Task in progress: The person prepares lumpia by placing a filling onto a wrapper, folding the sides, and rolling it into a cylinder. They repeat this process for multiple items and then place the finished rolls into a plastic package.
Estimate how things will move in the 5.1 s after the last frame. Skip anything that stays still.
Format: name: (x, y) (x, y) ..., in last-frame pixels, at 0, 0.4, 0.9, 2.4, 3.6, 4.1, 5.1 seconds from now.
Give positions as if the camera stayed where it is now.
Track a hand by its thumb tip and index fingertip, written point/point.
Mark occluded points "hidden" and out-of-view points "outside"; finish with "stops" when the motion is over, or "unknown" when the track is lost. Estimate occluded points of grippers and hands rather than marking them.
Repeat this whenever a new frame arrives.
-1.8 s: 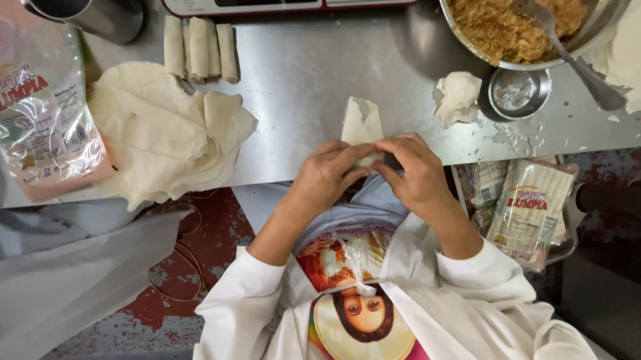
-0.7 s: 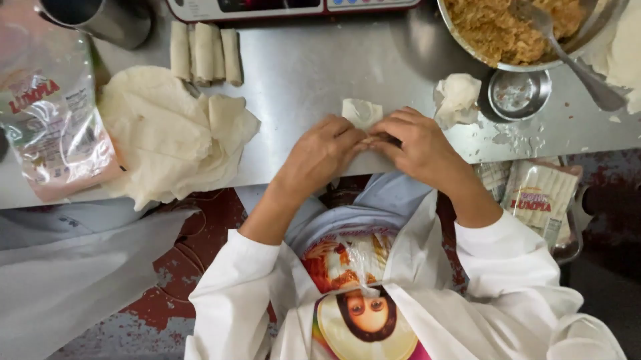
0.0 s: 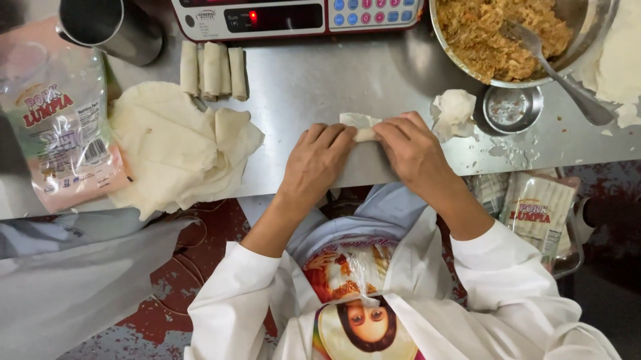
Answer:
hand-rolled lumpia: (363, 130) (364, 127) (362, 120) (219, 164) (218, 163) (212, 170) (217, 174)
bunch of lumpia rolls: (224, 71) (224, 71) (224, 71) (220, 90) (203, 159) (196, 172) (189, 164)
left hand: (353, 139)/(354, 128) (349, 128)/(352, 120) (358, 137)/(354, 110) (213, 169)/(212, 146) (231, 158)/(224, 141) (204, 170)/(188, 138) (184, 130)/(177, 104)
right hand: (374, 133)/(373, 129) (378, 121)/(374, 120) (367, 131)/(369, 111) (248, 89)/(241, 78) (236, 166)/(233, 151) (235, 182)/(234, 159) (218, 159)/(209, 151)

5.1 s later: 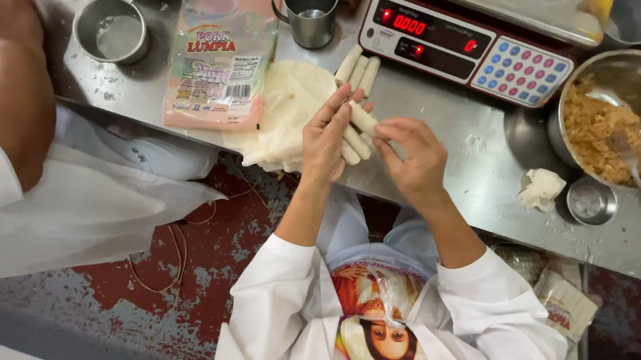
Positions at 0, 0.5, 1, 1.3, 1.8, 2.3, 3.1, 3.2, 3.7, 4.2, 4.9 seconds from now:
hand-rolled lumpia: (348, 152) (339, 160) (347, 157) (334, 162) (376, 183) (384, 186) (388, 190) (383, 188) (357, 198) (310, 196) (323, 196)
bunch of lumpia rolls: (360, 130) (351, 144) (362, 128) (349, 140) (398, 171) (400, 177) (402, 178) (397, 178) (373, 185) (325, 180) (339, 178)
filled plastic pork lumpia package: (564, 306) (564, 306) (564, 306) (564, 306) (564, 306) (564, 306) outside outside (610, 278) (480, 163) (480, 163)
left hand: (350, 105)/(347, 85) (343, 111)/(337, 96) (355, 109)/(349, 93) (363, 117)/(354, 105) (395, 144)/(391, 135) (403, 153)/(404, 142) (400, 154)/(404, 149) (396, 154)/(400, 150) (369, 159)/(372, 151) (315, 153)/(313, 144) (333, 151)/(328, 137)
right hand: (371, 138)/(374, 128) (367, 90)/(364, 87) (376, 136)/(383, 126) (364, 140)/(362, 128) (416, 145)/(414, 142) outside outside outside outside (517, 269)/(507, 269) (381, 76)/(376, 71)

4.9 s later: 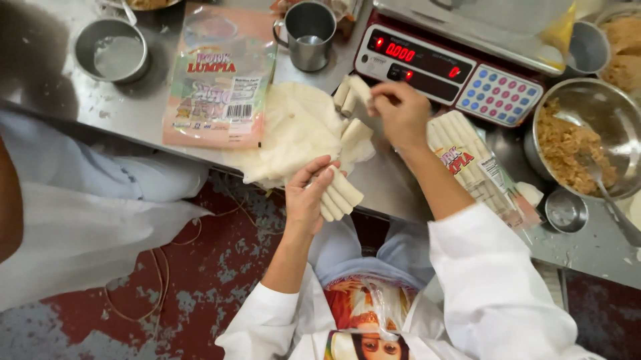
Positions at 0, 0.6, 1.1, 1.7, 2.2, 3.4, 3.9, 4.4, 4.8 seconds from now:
hand-rolled lumpia: (324, 211) (351, 196) (378, 204) (412, 210) hidden hidden hidden hidden hidden
bunch of lumpia rolls: (340, 193) (371, 180) (406, 189) (432, 195) (532, 269) (535, 231) (516, 224) (504, 218) hidden
filled plastic pork lumpia package: (475, 172) (475, 172) (475, 172) (475, 172) (475, 172) (484, 179) (468, 179) (468, 177) (461, 179)
left hand: (334, 167)/(328, 154) (374, 159)/(369, 138) (420, 169)/(415, 152) (455, 177)/(447, 145) (537, 270)/(535, 213) (568, 271)/(557, 275) (542, 273)/(537, 275) (533, 246)/(542, 234) (501, 222)/(503, 197)
right hand: (377, 98)/(372, 93) (425, 176)/(429, 164) (419, 193)/(438, 173) (436, 204)/(456, 185) (514, 286)/(559, 262) (522, 227)/(534, 208) (503, 221)/(508, 212) (502, 223)/(508, 201) (507, 235)/(520, 227)

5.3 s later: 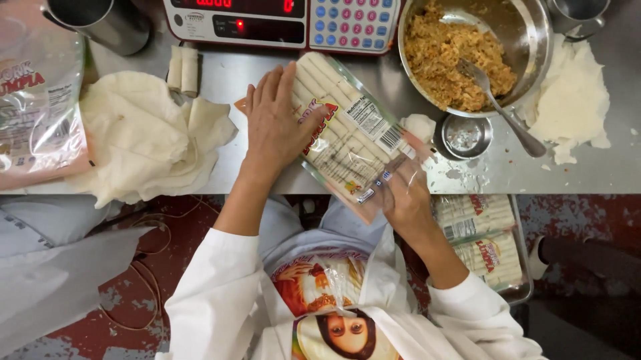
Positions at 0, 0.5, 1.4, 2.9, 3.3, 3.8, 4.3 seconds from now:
right hand: (386, 178)/(382, 170) (388, 198)/(383, 195) (364, 192)/(368, 190) (375, 196)/(367, 187) (370, 194)/(378, 205) (363, 195)/(379, 210) (360, 193)/(362, 187)

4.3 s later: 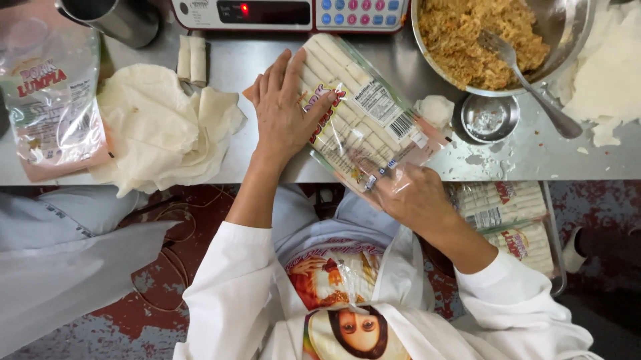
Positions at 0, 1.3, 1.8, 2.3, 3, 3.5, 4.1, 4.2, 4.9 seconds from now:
pair of lumpia rolls: (191, 59) (185, 43) (306, 121) (327, 125) (470, 133) (447, 207) (389, 182) (385, 180) hidden
filled plastic pork lumpia package: (346, 119) (334, 140) (346, 129) (346, 129) (346, 129) (341, 125) (341, 124) (340, 123) (331, 122)
left hand: (334, 94)/(303, 52) (205, 57)/(186, 53) (324, 127)/(310, 89) (340, 139)/(322, 97) (387, 158)/(364, 132) (422, 214)/(427, 212) (417, 220)/(415, 225) (414, 220)/(411, 226) (322, 63)/(299, 31)
right hand: (373, 182)/(376, 175) (364, 224)/(356, 221) (307, 141)/(323, 126) (343, 144)/(353, 125) (480, 152)/(476, 136) (455, 222)/(465, 200) (385, 185)/(381, 185) (385, 185)/(385, 188) (341, 202)/(330, 182)

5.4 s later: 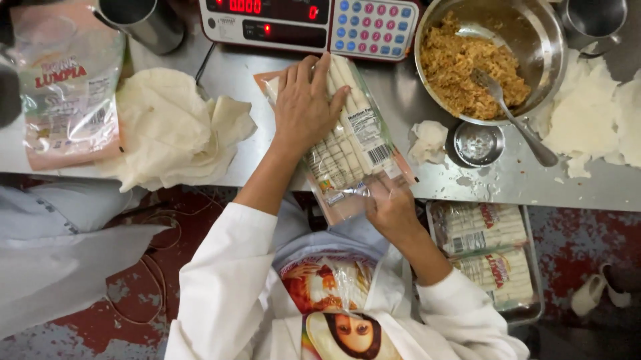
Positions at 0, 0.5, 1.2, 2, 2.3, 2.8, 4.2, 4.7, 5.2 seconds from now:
filled plastic pork lumpia package: (335, 136) (335, 132) (358, 100) outside outside outside (476, 290) hidden hidden
left hand: (344, 86)/(323, 55) (392, 223)/(405, 195) (282, 62)/(340, 54) (340, 177)/(337, 168) (337, 177)/(333, 168) (334, 174)/(329, 172) (317, 165)/(316, 164) (147, 121)/(129, 107) (179, 133)/(179, 120)
right hand: (376, 195)/(364, 185) (360, 238)/(367, 216) (361, 188)/(357, 197) outside outside outside/(470, 11) (334, 237)/(350, 247) (301, 178)/(317, 189) (302, 180)/(318, 191)

